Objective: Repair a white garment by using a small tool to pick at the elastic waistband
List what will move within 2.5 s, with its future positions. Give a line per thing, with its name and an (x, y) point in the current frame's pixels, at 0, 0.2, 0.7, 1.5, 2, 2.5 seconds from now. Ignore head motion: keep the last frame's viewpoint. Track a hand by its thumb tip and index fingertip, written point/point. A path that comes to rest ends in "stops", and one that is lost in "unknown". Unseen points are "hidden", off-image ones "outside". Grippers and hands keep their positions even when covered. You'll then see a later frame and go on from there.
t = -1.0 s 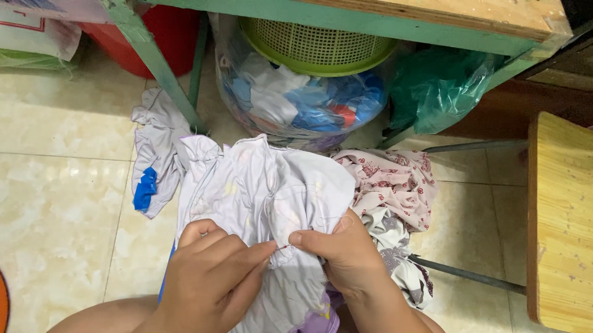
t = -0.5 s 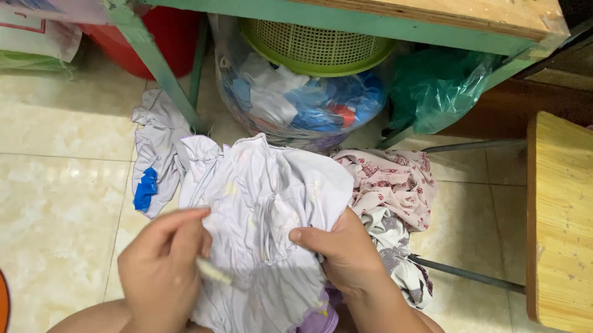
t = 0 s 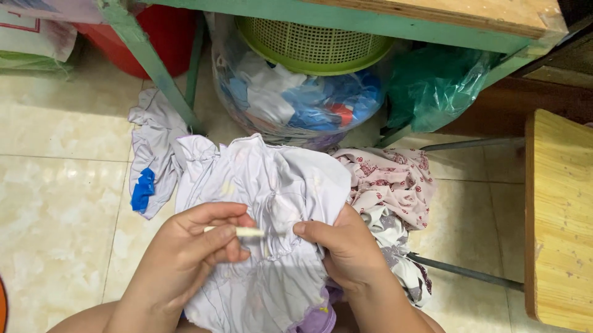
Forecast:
white-handled seam ripper: (241, 231) (236, 235) (238, 236) (245, 239) (166, 246) (260, 239)
left hand: (234, 231)/(245, 211) (227, 236)/(232, 210) (232, 246)/(238, 223) (239, 241)/(245, 221) (147, 255)/(147, 235) (245, 254)/(252, 240)

